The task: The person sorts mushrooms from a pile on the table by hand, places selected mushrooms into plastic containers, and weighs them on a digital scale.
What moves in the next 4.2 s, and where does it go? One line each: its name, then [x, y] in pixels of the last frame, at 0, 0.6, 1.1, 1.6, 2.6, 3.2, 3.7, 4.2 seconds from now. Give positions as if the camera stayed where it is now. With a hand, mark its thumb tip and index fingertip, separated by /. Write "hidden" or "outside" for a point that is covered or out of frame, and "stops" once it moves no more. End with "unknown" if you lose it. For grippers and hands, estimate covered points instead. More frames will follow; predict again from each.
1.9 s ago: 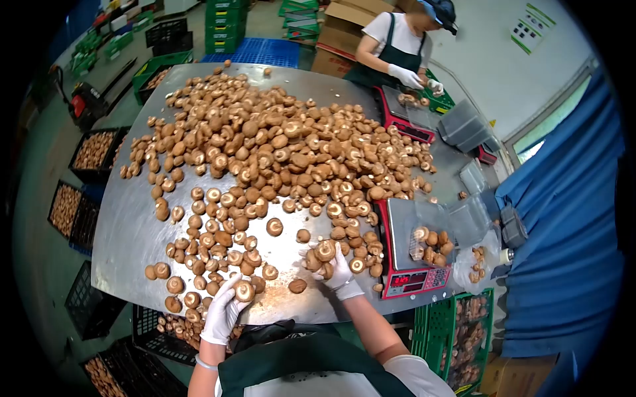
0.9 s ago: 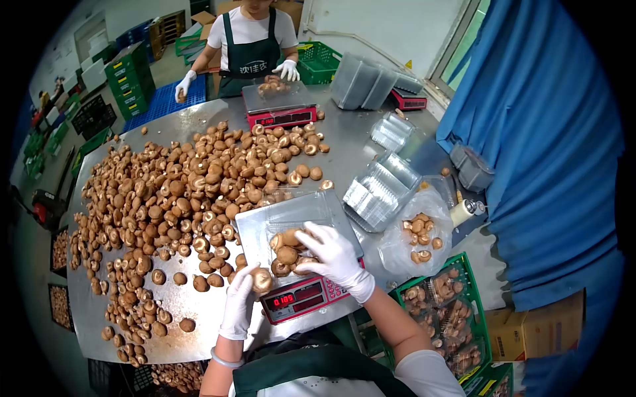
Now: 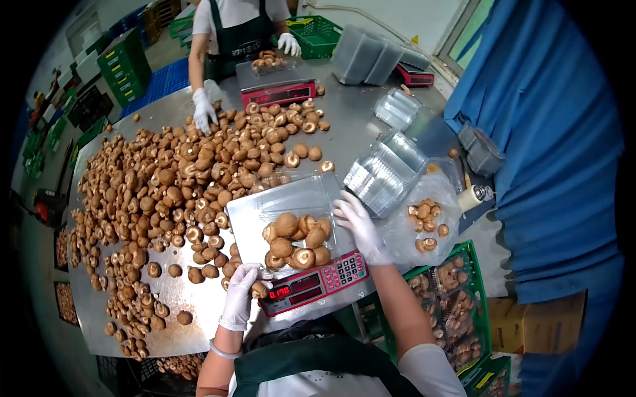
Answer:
clear plastic clamshell container: [297, 234] [296, 244] [452, 281] [477, 332] hidden hidden hidden hidden
clear plastic clamshell container: hidden hidden hidden hidden [378, 174] [303, 227] [261, 251] [250, 246]
brown mushroom with pale underside: [259, 290] [263, 297] [323, 302] [326, 303] [246, 297] hidden hidden [235, 251]
left hand: [253, 270]/[260, 268] [265, 278]/[265, 270] [339, 291]/[343, 280] [342, 294]/[342, 289] [221, 297]/[236, 283] [281, 258]/[275, 234] [154, 330]/[142, 320] [146, 351]/[132, 343]
right hand: [345, 203]/[342, 194] [335, 257]/[329, 261] [478, 291]/[473, 289] [467, 329]/[480, 326] [385, 185]/[394, 184] [308, 275]/[310, 267] [210, 294]/[205, 285] [132, 312]/[122, 303]

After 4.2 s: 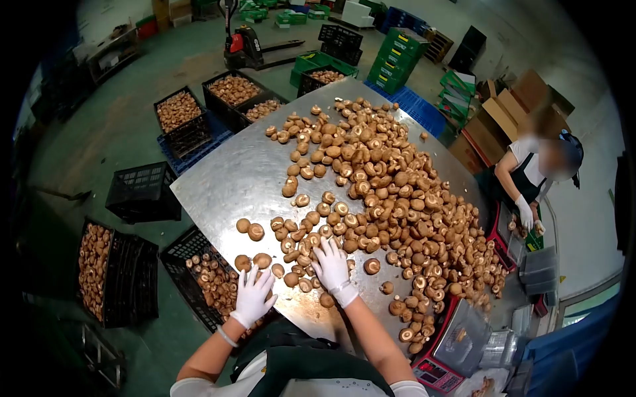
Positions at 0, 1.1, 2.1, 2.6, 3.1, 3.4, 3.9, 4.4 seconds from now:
handful of brown mushrooms: hidden hidden [335, 278] [322, 299] [481, 324] [465, 342] [465, 347] [465, 347]
left hand: [277, 297]/[272, 275] [277, 289]/[281, 278] [275, 262]/[271, 245] [296, 261]/[313, 265] [269, 255]/[274, 249] [248, 247]/[251, 242] [253, 295]/[254, 281] [255, 202]/[251, 191]
right hand: [314, 263]/[315, 246] [321, 257]/[323, 248] [333, 279]/[330, 268] [318, 301]/[322, 269] [478, 321]/[495, 316] [470, 339]/[478, 339] [329, 297]/[332, 289] [373, 286]/[371, 280]

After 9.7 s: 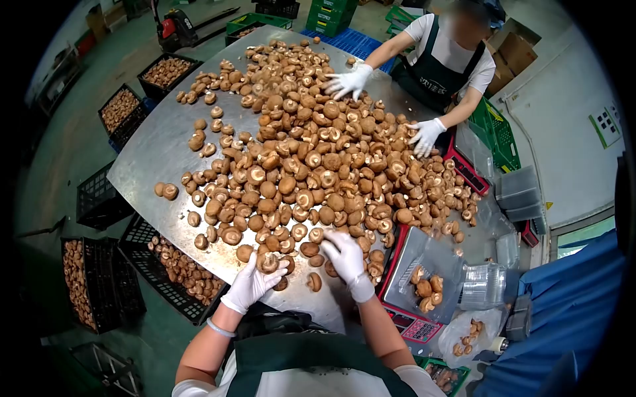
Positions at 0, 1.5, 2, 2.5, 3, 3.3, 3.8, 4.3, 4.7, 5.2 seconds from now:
handful of brown mushrooms: hidden hidden hidden hidden hidden [179, 223] [256, 223] [408, 290] [439, 298] [436, 293]
brown mushroom with pale underside: hidden [200, 185] hidden hidden hidden [169, 234] [216, 214] [355, 255] hidden hidden
left hand: [251, 251]/[275, 252] [193, 184]/[202, 177] [205, 212]/[207, 198] [202, 206]/[205, 198] [143, 239]/[142, 214] [154, 216]/[172, 207] [202, 214]/[219, 192] [351, 252]/[358, 238] [424, 304]/[438, 287] [386, 216]/[391, 201]
right hand: [322, 244]/[326, 234] [256, 211]/[261, 195] [264, 203]/[277, 186] [176, 213]/[181, 188] [151, 210]/[147, 216] [184, 205]/[180, 203] [277, 205]/[252, 200] [408, 284]/[406, 276] [439, 298]/[449, 279] [453, 309]/[469, 298]

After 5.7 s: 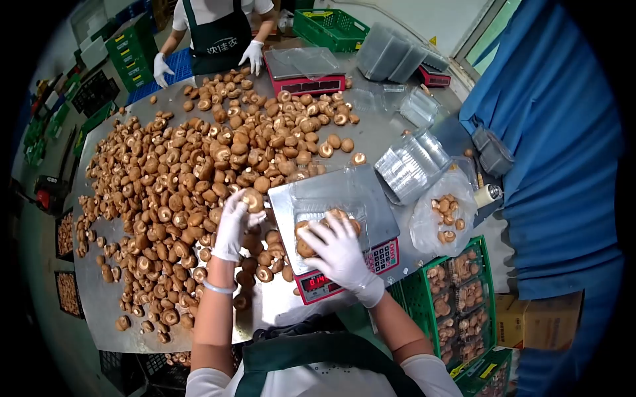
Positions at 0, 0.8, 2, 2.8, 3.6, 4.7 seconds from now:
clear plastic clamshell container: hidden hidden hidden hidden [426, 127] [341, 226]
round brown mushroom: [252, 200] [319, 224] hidden hidden hidden hidden
left hand: [245, 199]/[247, 191] [301, 237]/[303, 215] [301, 256]/[298, 248] [335, 293]/[339, 282] [247, 328]/[248, 317] [133, 309]/[141, 300]
right hand: [309, 257]/[306, 231] [369, 238]/[379, 219] [368, 236]/[360, 239] [440, 208]/[451, 196] [430, 172]/[428, 185] [159, 277]/[158, 261]

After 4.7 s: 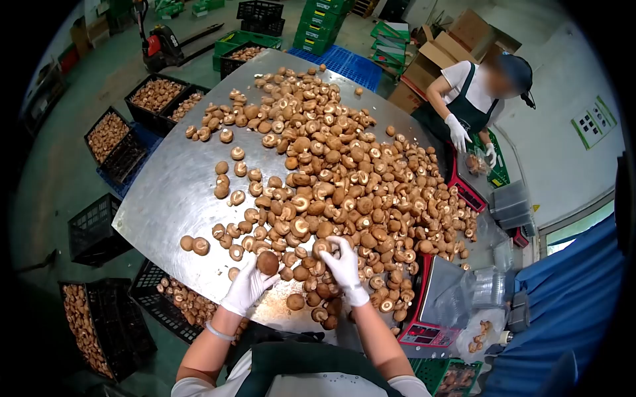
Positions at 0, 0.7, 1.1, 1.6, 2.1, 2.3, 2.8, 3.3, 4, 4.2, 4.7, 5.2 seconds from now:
dark brown mushroom: [267, 263] [210, 313] hidden hidden hidden hidden hidden hidden hidden hidden hidden hidden
handful of brown mushrooms: [324, 249] [328, 253] [298, 227] [321, 243] [332, 260] [391, 280] [462, 309] [453, 314] stops
left hand: [255, 256]/[268, 253] [222, 325]/[229, 301] [286, 234]/[283, 215] [282, 230]/[276, 212] [327, 255]/[329, 246] [375, 256]/[383, 257] [464, 310]/[467, 295] [303, 220]/[288, 197] [274, 273]/[275, 250] [270, 267]/[270, 258] [242, 213]/[243, 209] [285, 192]/[286, 188]
right hand: [320, 253]/[328, 239] [318, 254]/[324, 241] [294, 234]/[299, 216] [331, 243]/[312, 237] [347, 263]/[333, 253] [403, 286]/[396, 273] [457, 316]/[466, 307] [375, 252]/[385, 223] [308, 275]/[304, 255] [313, 235]/[314, 224] [340, 200]/[332, 195] [299, 226]/[303, 215]

